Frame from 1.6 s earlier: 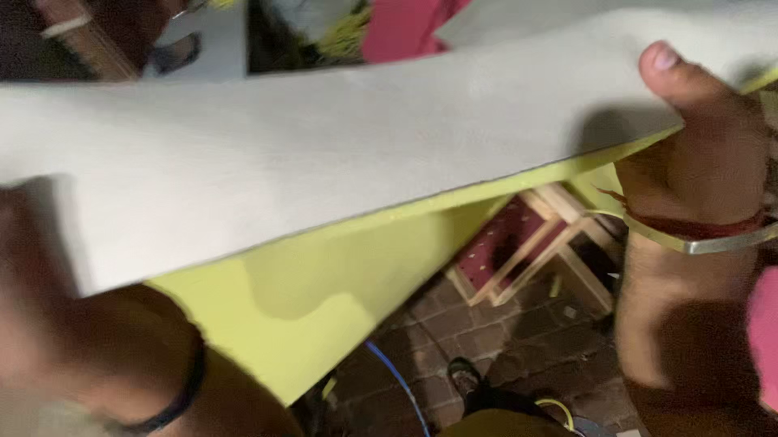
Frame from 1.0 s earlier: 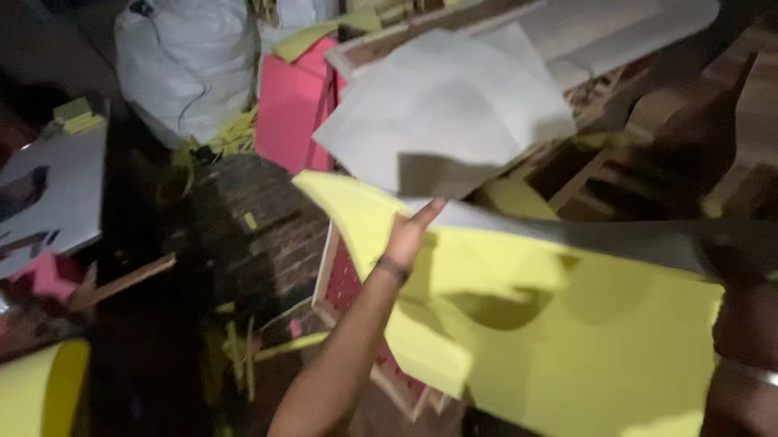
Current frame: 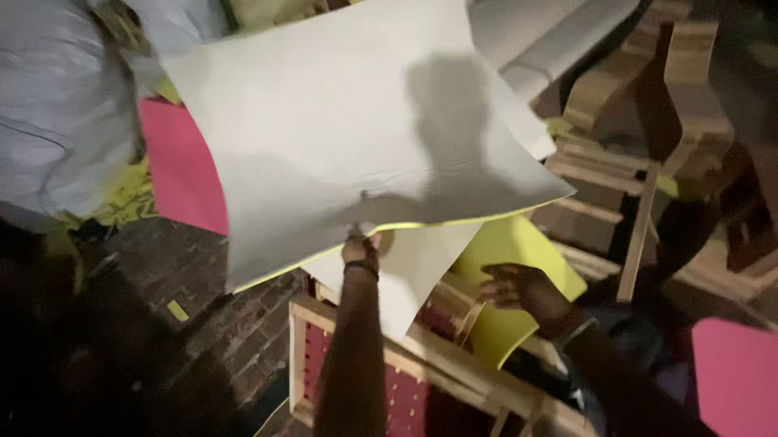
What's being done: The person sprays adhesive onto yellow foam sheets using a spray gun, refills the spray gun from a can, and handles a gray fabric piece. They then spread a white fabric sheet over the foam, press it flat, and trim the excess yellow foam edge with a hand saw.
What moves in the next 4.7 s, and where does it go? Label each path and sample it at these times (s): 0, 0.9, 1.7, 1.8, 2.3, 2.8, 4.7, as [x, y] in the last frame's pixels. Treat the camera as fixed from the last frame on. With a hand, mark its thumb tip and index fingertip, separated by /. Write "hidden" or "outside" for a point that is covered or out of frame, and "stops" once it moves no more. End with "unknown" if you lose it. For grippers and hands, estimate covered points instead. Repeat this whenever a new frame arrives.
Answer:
white-covered yellow foam panel: [353, 140] [455, 266] stops
left hand: [348, 230]/[352, 226] outside outside outside outside unknown
right hand: [505, 269]/[487, 267] outside outside outside outside unknown

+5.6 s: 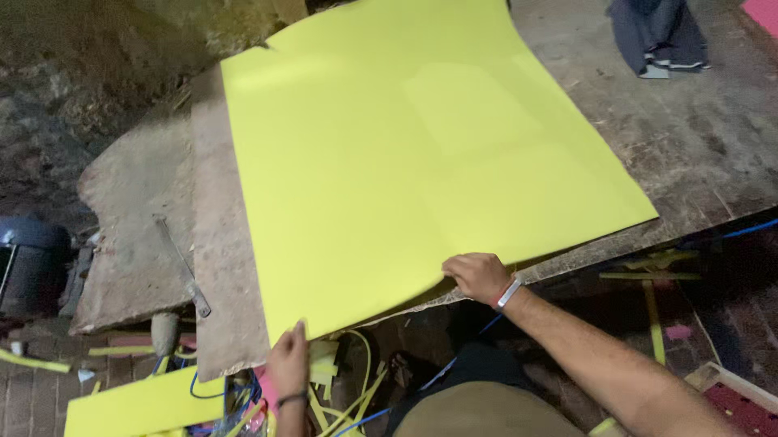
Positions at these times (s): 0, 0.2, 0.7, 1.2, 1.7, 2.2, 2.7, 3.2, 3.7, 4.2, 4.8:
large yellow foam sheet: [413, 164] [419, 170] [428, 187] [333, 179] stops
left hand: [301, 323]/[302, 336] [279, 357]/[262, 355] [343, 328]/[328, 317] [373, 333]/[362, 328] outside outside outside outside outside outside unknown
right hand: [448, 270]/[445, 267] [450, 267]/[447, 267] [451, 303]/[448, 295] [441, 252]/[434, 246] [354, 395]/[340, 396] outside outside outside outside outside outside

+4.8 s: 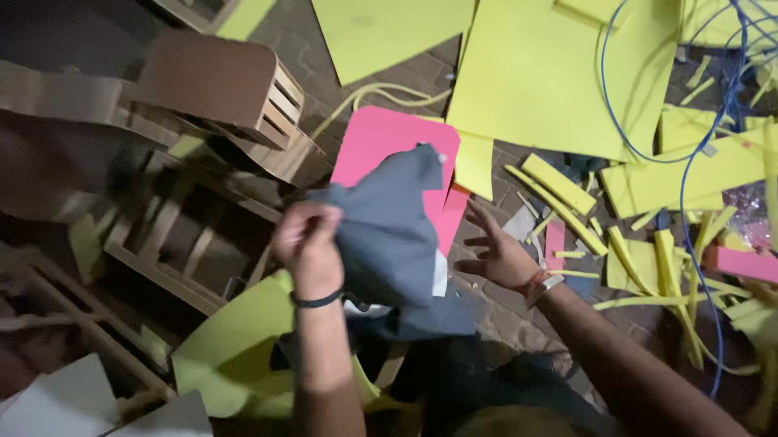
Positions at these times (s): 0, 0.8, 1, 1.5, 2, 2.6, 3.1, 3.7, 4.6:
gray fabric with white backing: [389, 243] outside outside hidden outside outside outside outside outside
left hand: [337, 216]/[330, 215] outside outside outside outside outside outside unknown
right hand: [458, 268]/[471, 201] outside outside unknown

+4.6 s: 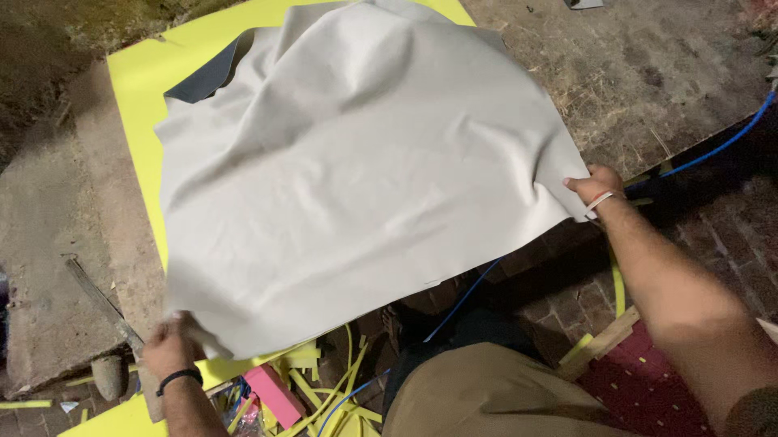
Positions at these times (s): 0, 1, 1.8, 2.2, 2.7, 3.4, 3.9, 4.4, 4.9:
gray fabric with white backing: [365, 176] [367, 186] [370, 190] [372, 191] [381, 181] [374, 196] [355, 190] [352, 159] [352, 159]
left hand: [176, 296]/[170, 310] [167, 331]/[165, 341] [188, 336]/[181, 337] [168, 341]/[168, 349] [178, 346]/[173, 350] [198, 354]/[181, 357] [326, 287]/[292, 268] [360, 266]/[321, 254] [263, 277]/[286, 235]
right hand: [560, 179]/[582, 165] [566, 149]/[580, 144] [574, 170]/[580, 165] [569, 178]/[580, 164] unknown

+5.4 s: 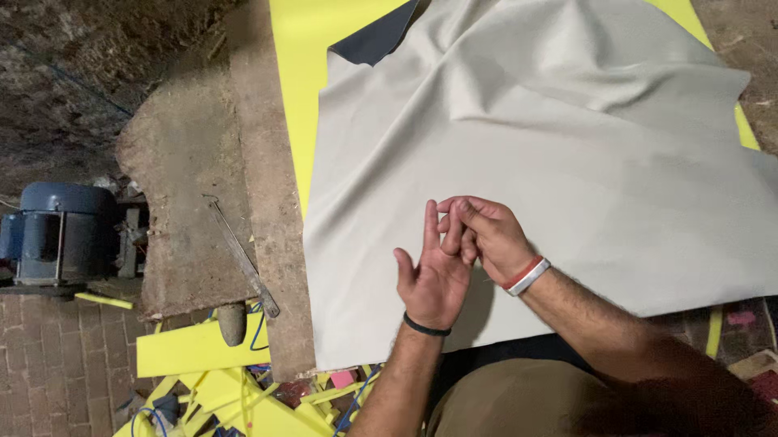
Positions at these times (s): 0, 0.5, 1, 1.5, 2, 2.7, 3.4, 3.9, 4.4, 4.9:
gray fabric with white backing: [535, 164] [535, 164] [535, 164] [535, 164] [535, 164] [535, 164] [499, 142] [477, 124] [451, 97] [446, 128]
left hand: [391, 251]/[437, 202] [422, 268]/[449, 205] [408, 308]/[465, 231] [384, 330]/[448, 220] [435, 341]/[465, 196] [426, 252]/[483, 202] [390, 75]/[368, 59] [315, 43]/[315, 34] outside [274, 18]/[263, 19]
right hand: [466, 202]/[445, 211] [489, 193]/[468, 219] [536, 226]/[486, 238] [490, 207]/[472, 235] [407, 310]/[397, 311] [415, 271]/[410, 285] outside outside outside outside

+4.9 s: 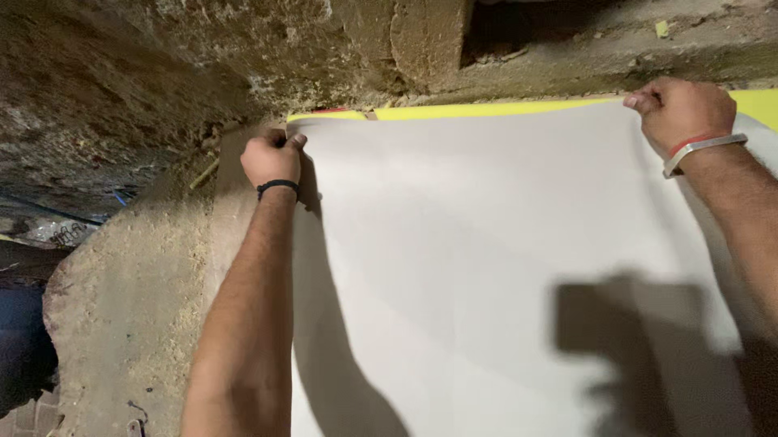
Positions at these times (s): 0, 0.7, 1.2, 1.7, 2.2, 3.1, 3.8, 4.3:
gray fabric with white backing: [504, 285] [505, 270] [503, 277] [530, 301] [530, 301] [530, 301] [530, 301] [456, 283]
left hand: [301, 138]/[287, 134] [279, 122]/[268, 120] [288, 139]/[275, 138] [429, 264]/[417, 217] [413, 346]/[380, 295] outside outside outside
right hand: [627, 100]/[643, 106] [650, 89]/[653, 91] [612, 102]/[630, 105] [527, 182]/[535, 149] [430, 334]/[433, 275] outside outside outside

